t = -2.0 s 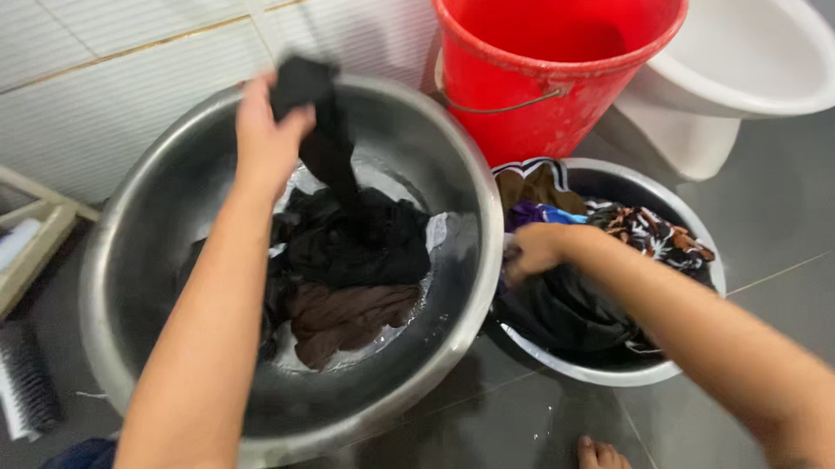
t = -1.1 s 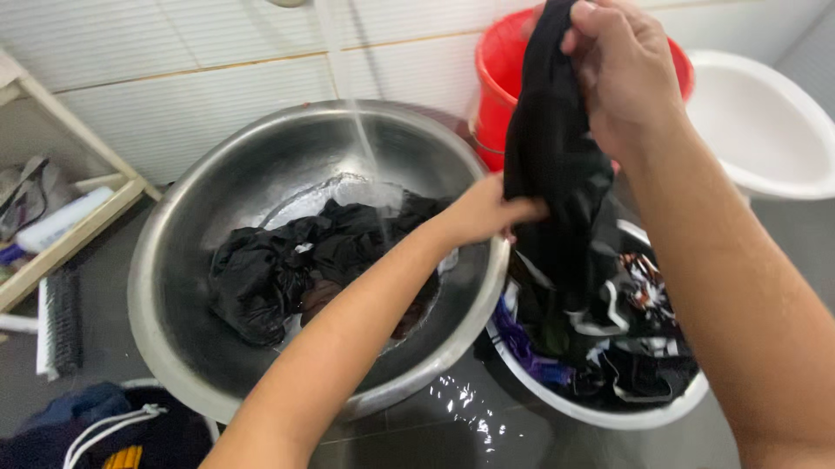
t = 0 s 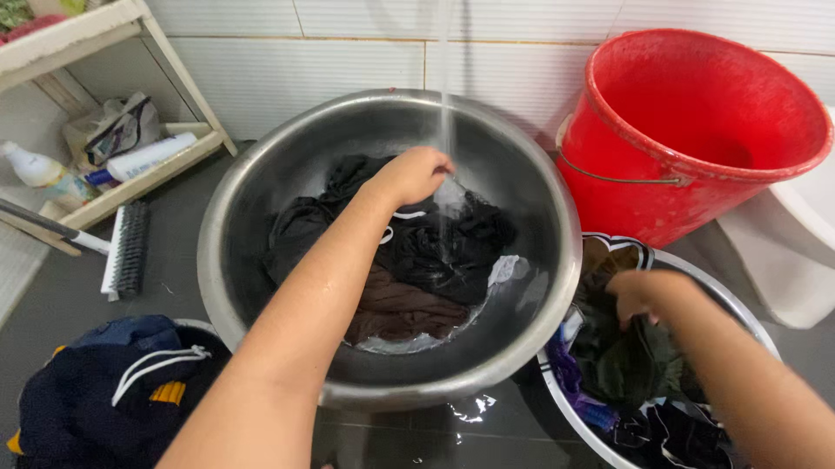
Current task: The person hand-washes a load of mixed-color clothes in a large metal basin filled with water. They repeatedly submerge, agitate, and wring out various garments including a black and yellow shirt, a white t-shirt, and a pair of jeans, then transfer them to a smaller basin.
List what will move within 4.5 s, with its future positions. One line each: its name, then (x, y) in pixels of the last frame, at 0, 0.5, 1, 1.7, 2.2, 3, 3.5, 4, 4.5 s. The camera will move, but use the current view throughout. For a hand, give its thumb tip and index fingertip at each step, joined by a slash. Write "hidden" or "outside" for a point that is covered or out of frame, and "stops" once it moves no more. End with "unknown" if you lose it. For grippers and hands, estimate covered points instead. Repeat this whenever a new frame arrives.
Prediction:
black shorts with white drawstring: (398, 219) (328, 179) (328, 179) (328, 179) (328, 179) (328, 179) hidden hidden hidden
olive green garment: (624, 352) (622, 216) (401, 161) (391, 238) stops
brown and white patterned cloth: (730, 376) (730, 376) (700, 332) (449, 137) (429, 166) hidden hidden hidden hidden
blue and purple garment: (574, 378) (574, 378) (574, 378) (574, 378) (612, 346) (491, 175) (392, 182) (336, 187) (336, 187)
brown garment with striped trim: (611, 258) (611, 258) (611, 258) (611, 258) (611, 258) (611, 258) (614, 305) (569, 183) (455, 183)
left hand: (442, 178)/(450, 173) (544, 281)/(546, 163) (416, 137)/(386, 98) (411, 184)/(407, 170) (417, 183)/(413, 171) (425, 85)/(413, 60) (386, 164)/(394, 151) (553, 248)/(542, 159) (433, 206)/(421, 197)
right hand: (625, 324)/(609, 287) (662, 104)/(669, 78) (690, 334)/(681, 297) (555, 190)/(579, 126) (633, 334)/(605, 288) (630, 216)/(630, 205) (650, 290)/(635, 264) (681, 89)/(668, 51) (625, 243)/(623, 229)

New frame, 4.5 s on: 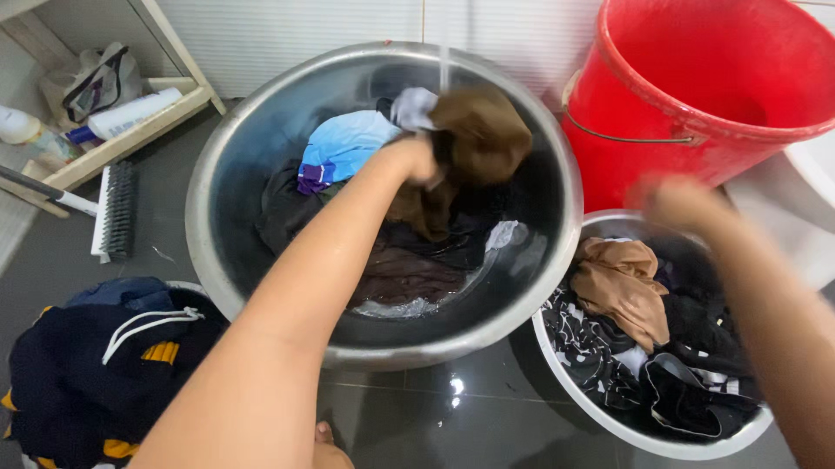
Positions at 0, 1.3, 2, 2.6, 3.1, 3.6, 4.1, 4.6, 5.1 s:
brown garment with striped trim: (463, 150) (444, 227) stops
tan garment: (622, 289) (470, 145) (441, 179) (416, 175) (416, 175) (468, 177) (475, 198) stops
black garment with red patch: (705, 326) (705, 326) (679, 339) (605, 201) (419, 91) (433, 164) stops
dark gray shorts: hidden (616, 301) (616, 301) (616, 301) (630, 324) (608, 290) (657, 248) (423, 85) (383, 163)
black and white patterned garment: (584, 345) (584, 345) (584, 345) (584, 345) (584, 345) (584, 345) (584, 345) (584, 345) (559, 342)
left hand: (438, 176)/(425, 167) (427, 0)/(434, 14) (411, 176)/(409, 167) (586, 242)/(600, 203) (439, 80)/(414, 72) (515, 183)/(517, 149) (547, 268)/(571, 209) (436, 64)/(425, 49) (451, 191)/(451, 175)
right hand: (631, 218)/(630, 205) (634, 194)/(626, 175) (697, 345)/(676, 299) (652, 100)/(680, 58) (601, 326)/(604, 295) (612, 311)/(610, 307) (627, 193)/(616, 182) (581, 243)/(596, 242) (580, 372)/(565, 331)

